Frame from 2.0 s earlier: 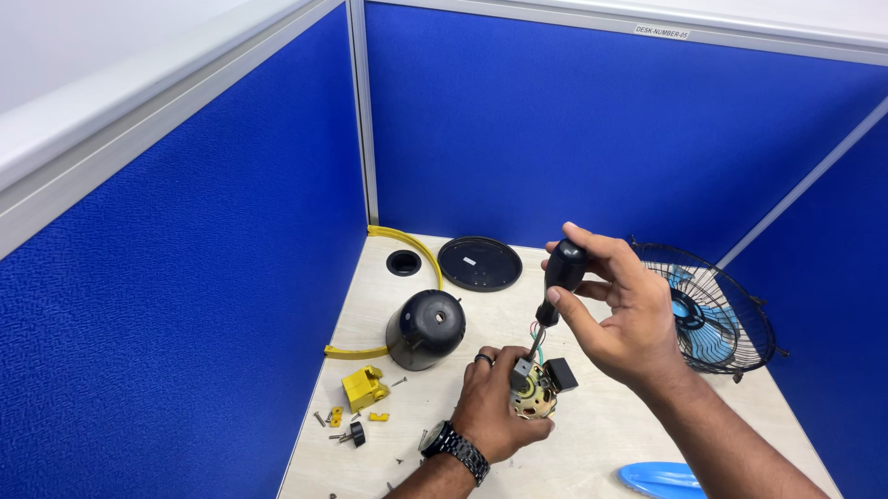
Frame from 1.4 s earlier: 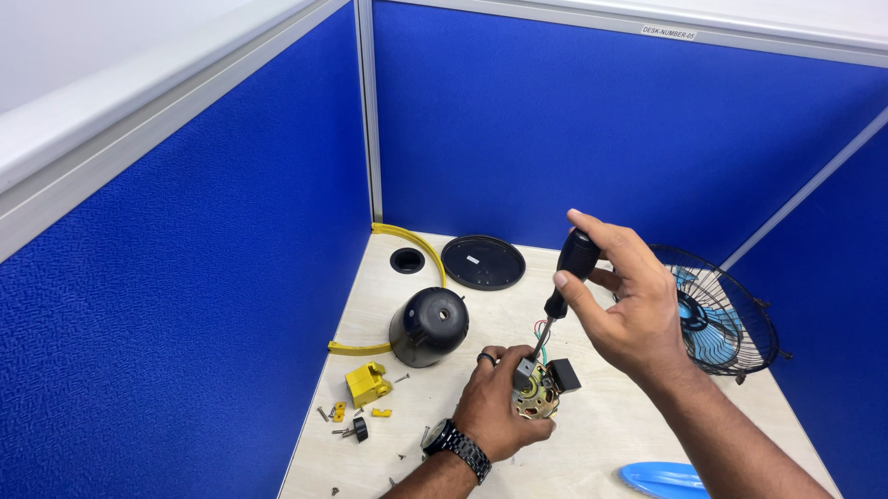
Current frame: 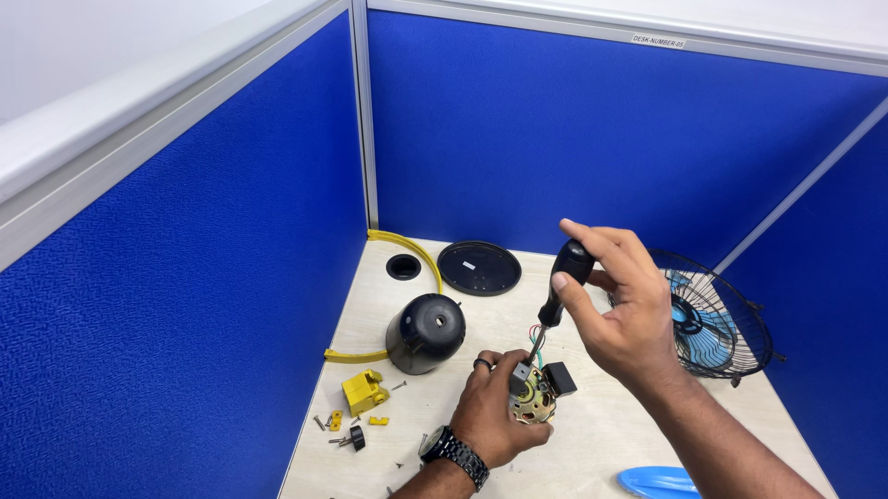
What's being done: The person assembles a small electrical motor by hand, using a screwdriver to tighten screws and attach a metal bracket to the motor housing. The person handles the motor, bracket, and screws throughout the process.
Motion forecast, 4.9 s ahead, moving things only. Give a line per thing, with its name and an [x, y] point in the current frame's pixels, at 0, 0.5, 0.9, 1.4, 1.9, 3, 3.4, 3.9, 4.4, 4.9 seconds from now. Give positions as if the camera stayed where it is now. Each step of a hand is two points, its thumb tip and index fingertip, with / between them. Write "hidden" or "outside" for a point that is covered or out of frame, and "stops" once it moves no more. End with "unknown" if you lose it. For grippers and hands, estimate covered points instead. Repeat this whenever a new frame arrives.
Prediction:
right hand: [559, 273]/[562, 228] [565, 275]/[571, 231] [543, 281]/[549, 240] [553, 284]/[566, 232] [552, 282]/[570, 230] [547, 281]/[554, 231] [543, 282]/[559, 234] [547, 282]/[569, 230] [555, 283]/[579, 235] [553, 280]/[569, 234]

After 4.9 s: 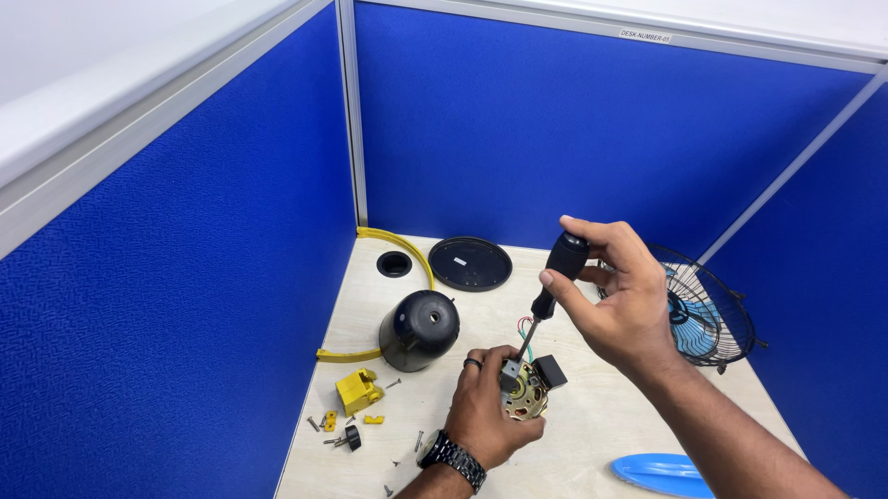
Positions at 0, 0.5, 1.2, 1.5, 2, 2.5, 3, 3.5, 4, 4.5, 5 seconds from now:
black-handled screwdriver: [544, 304] [543, 305] [565, 299] [616, 321] [585, 425] stops
grey metal bracket: [509, 374] [515, 379] [514, 380] [504, 374] [507, 367] [532, 383] [529, 376] [525, 373] [523, 369] [516, 364] [524, 372]
left hand: [539, 426]/[511, 353] [538, 431]/[515, 358] [538, 432]/[513, 356] [535, 424]/[497, 352] [539, 426]/[484, 342] [551, 441]/[488, 347] [526, 431]/[500, 372] [519, 426]/[496, 377] [522, 419]/[496, 372] [520, 380]/[500, 371] [520, 395]/[507, 373]
right hand: [546, 274]/[562, 228] [539, 274]/[553, 225] [577, 261]/[603, 221] [624, 331]/[653, 333] [581, 393]/[571, 348] [548, 451]/[496, 363] [541, 439]/[508, 351] [535, 436]/[508, 357] [537, 430]/[508, 371] [534, 432]/[508, 353] [538, 432]/[508, 365]

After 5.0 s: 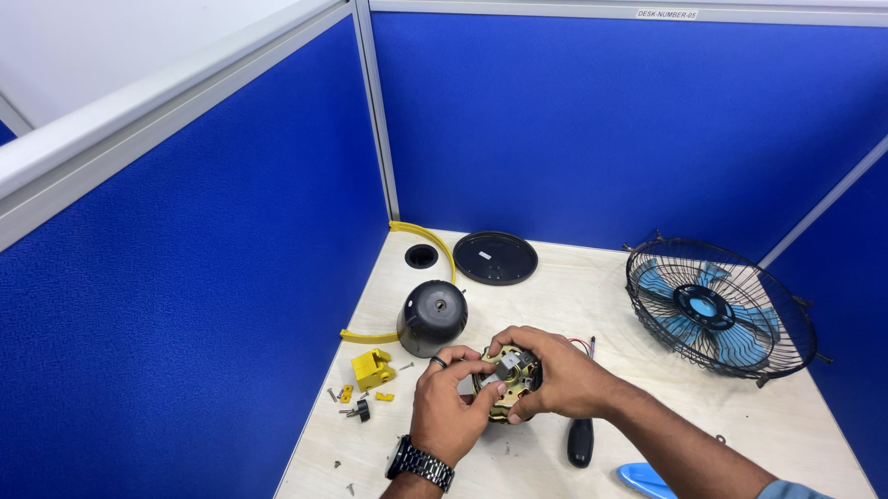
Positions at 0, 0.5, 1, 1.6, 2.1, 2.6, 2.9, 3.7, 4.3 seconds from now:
brass-coloured electric motor: [506, 385] [503, 386] [509, 390] [513, 389] [507, 389] [508, 388] [506, 389] [525, 390] [528, 392]
grey metal bracket: [508, 365] [513, 374] [523, 379] [517, 371] [509, 364] [513, 370] [508, 371] [523, 368] [540, 385]
left hand: [501, 387]/[493, 365] [479, 380]/[469, 367] [507, 396]/[482, 369] [490, 379]/[479, 368] [526, 418]/[483, 348] [530, 420]/[485, 347] [516, 411]/[480, 349] [541, 427]/[500, 341] [549, 428]/[505, 357]
right hand: [512, 425]/[494, 357] [510, 425]/[501, 384] [509, 432]/[508, 380] [506, 397]/[504, 369] [497, 386]/[496, 369] [499, 394]/[495, 375] [497, 393]/[497, 378] [516, 394]/[513, 376] [537, 408]/[529, 389]

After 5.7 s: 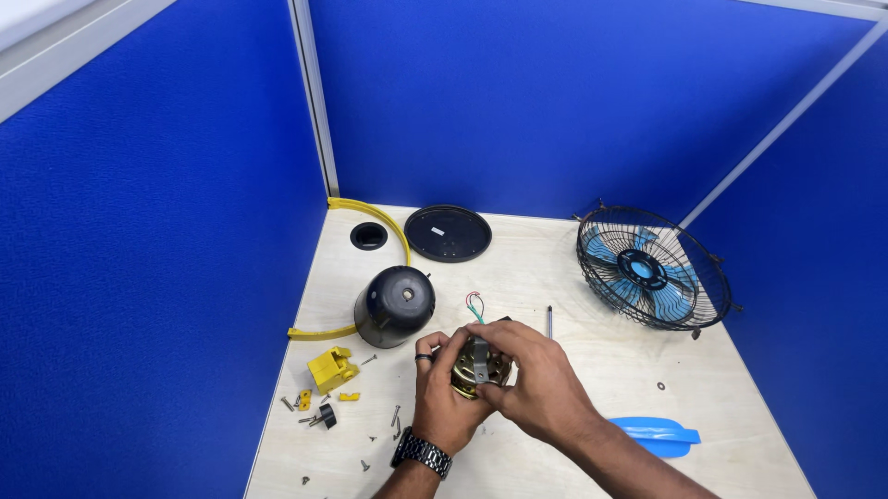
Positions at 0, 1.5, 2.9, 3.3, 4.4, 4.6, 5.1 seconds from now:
brass-coloured electric motor: [480, 366] [471, 369] [465, 370] stops
left hand: [505, 393]/[469, 326] [495, 401]/[461, 339] [501, 408]/[447, 334] [487, 422]/[436, 337] [352, 492]/[336, 443] [349, 493]/[320, 448] [319, 439]/[303, 409]
right hand: [486, 392]/[470, 328] [471, 399]/[461, 337] [472, 408]/[464, 344] [475, 398]/[470, 333] stops

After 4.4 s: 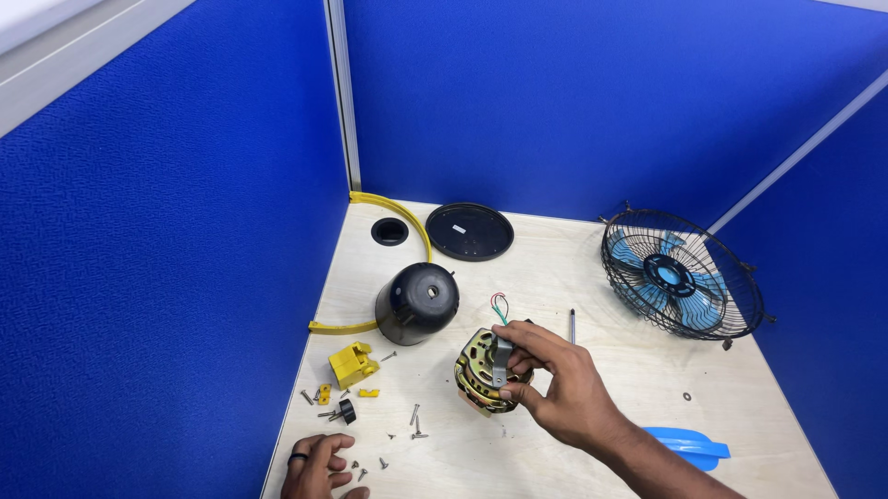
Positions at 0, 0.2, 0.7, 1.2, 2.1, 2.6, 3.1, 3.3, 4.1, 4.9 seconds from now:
left hand: [366, 486]/[351, 436] [364, 487]/[335, 441] [337, 432]/[322, 401] [337, 417]/[337, 394] [356, 399]/[342, 395] [352, 407]/[347, 406] [416, 451]/[407, 433] [418, 447]/[410, 434] [359, 404]/[351, 400] [354, 404]/[353, 397]

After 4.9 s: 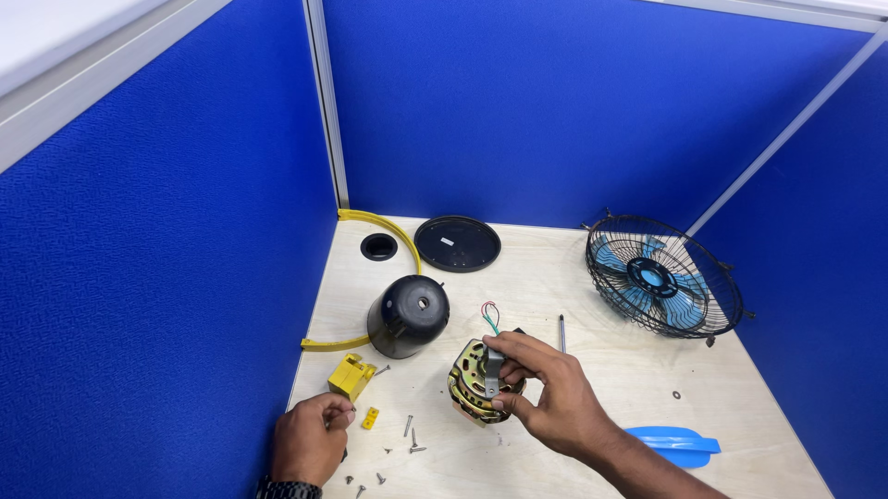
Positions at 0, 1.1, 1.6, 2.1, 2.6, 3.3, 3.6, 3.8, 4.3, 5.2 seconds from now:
grey metal bracket: [493, 367] [491, 359] [489, 358] [488, 356] [489, 352] [493, 346] [496, 345] [495, 346] [498, 357] [507, 364]
small metal screw: [350, 410] [490, 383] [488, 382] [490, 377] [490, 377] [490, 377] [490, 377] [490, 377] [504, 380] [512, 385]
left hand: [349, 421]/[348, 414] [483, 383]/[487, 377] [480, 384]/[484, 376] [488, 401]/[488, 366] [491, 413]/[491, 368] [498, 410]/[496, 364] [497, 414]/[501, 362] [499, 414]/[488, 351] [520, 411]/[494, 341] [526, 422]/[511, 351]
right hand: [495, 404]/[483, 338] [490, 399]/[484, 330] [492, 406]/[480, 331] [485, 402]/[481, 327] [490, 397]/[481, 322] [493, 387]/[501, 360] [495, 387]/[498, 361] [499, 389]/[497, 366] [507, 387]/[509, 385] [518, 392]/[517, 386]

